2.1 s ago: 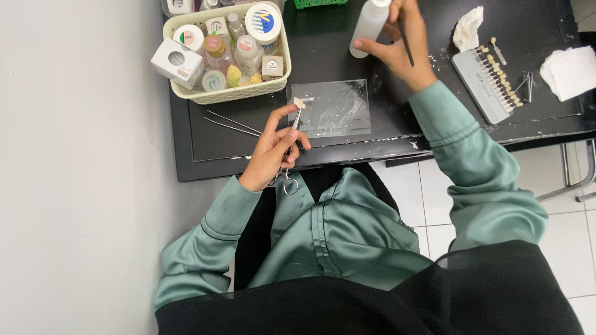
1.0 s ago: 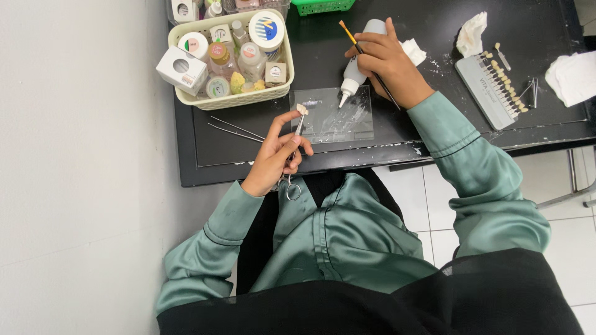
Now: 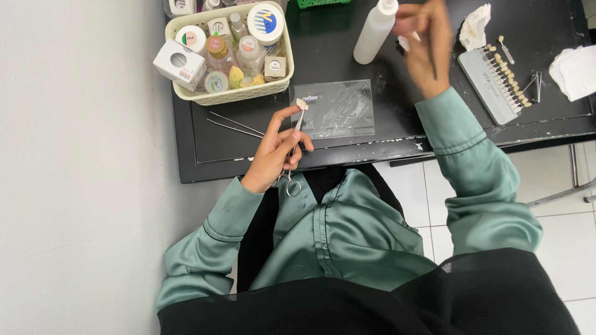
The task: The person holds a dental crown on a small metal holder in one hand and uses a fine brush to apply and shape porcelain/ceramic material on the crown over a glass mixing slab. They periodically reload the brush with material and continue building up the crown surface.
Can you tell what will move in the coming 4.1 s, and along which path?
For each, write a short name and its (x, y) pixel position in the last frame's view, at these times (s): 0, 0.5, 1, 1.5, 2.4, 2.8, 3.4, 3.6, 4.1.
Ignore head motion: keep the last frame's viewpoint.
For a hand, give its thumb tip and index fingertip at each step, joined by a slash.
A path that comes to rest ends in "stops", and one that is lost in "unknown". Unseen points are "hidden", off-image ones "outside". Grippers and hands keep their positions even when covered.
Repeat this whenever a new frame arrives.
white plastic squeeze bottle: (375, 32) (375, 32) (375, 32) (375, 32) (376, 32) (368, 52) (367, 48) stops
fine brush with black handle: (430, 45) (384, 126) (382, 132) (381, 133) (410, 47) (383, 52) (371, 61) stops
right hand: (406, 19)/(417, 16) (374, 122)/(385, 119) (372, 130)/(382, 125) (373, 134)/(378, 131) (364, 49)/(401, 27) (375, 58)/(381, 58) (366, 61)/(374, 67) stops

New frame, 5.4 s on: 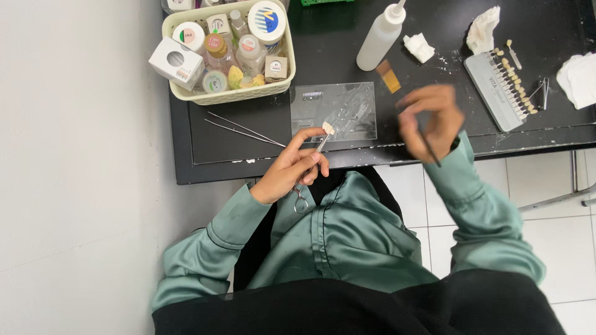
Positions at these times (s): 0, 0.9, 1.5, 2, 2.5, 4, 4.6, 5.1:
fine brush with black handle: (412, 116) (391, 129) (393, 130) (390, 135) (391, 137) (402, 141) stops
right hand: (403, 111)/(412, 106) (377, 129)/(387, 127) (379, 125)/(388, 123) (373, 132)/(386, 129) (376, 132)/(388, 133) (387, 130)/(398, 133) stops

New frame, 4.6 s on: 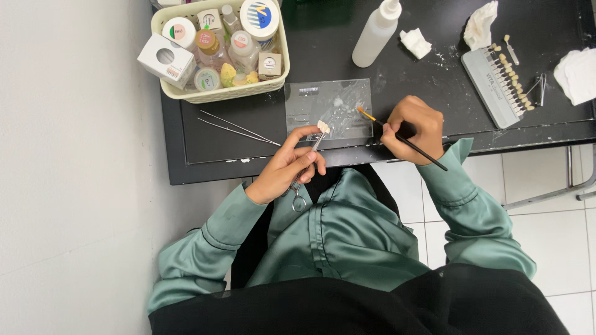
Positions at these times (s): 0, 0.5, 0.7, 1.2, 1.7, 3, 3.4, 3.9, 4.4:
fine brush with black handle: (401, 139) (399, 139) (399, 137) (392, 138) (394, 135) (386, 130) (391, 126) (385, 135) (383, 121)
right hand: (388, 126)/(397, 129) (387, 125)/(398, 129) (385, 123)/(396, 128) (377, 127)/(391, 130) (380, 124)/(391, 128) (371, 123)/(385, 125) (377, 115)/(391, 119) (372, 127)/(385, 131) (374, 121)/(376, 115)

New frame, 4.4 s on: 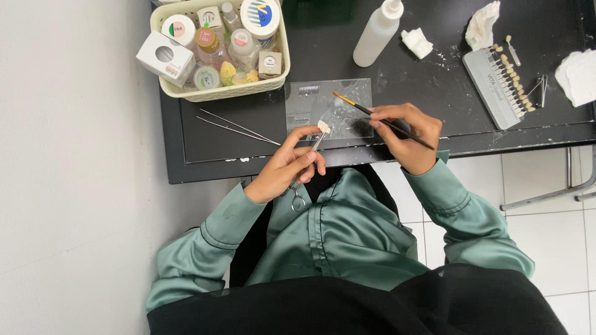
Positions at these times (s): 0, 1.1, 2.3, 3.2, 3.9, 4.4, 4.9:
fine brush with black handle: (384, 121) (381, 148) (382, 145) (378, 142) (379, 142) (377, 143) (393, 130)
right hand: (374, 121)/(377, 115) (370, 147)/(383, 142) (370, 144)/(383, 139) (367, 143)/(379, 138) (369, 141)/(380, 136) (367, 143)/(378, 137) (386, 132)/(393, 126)

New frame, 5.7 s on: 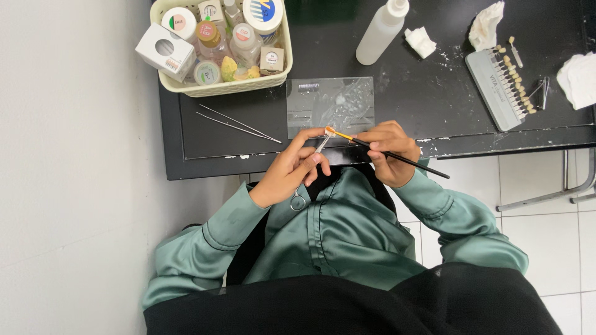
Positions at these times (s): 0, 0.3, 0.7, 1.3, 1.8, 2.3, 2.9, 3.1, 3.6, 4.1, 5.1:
fine brush with black handle: (388, 154) (389, 155) (391, 155) (392, 144) (392, 143) (395, 143) (388, 142) (390, 141) (396, 142) stops
right hand: (369, 150)/(376, 144) (369, 152)/(377, 144) (372, 155)/(378, 146) (376, 142)/(388, 134) (375, 138)/(387, 135) (380, 136)/(390, 135) (372, 138)/(384, 135) (373, 136)/(385, 135) (379, 134)/(390, 133) stops

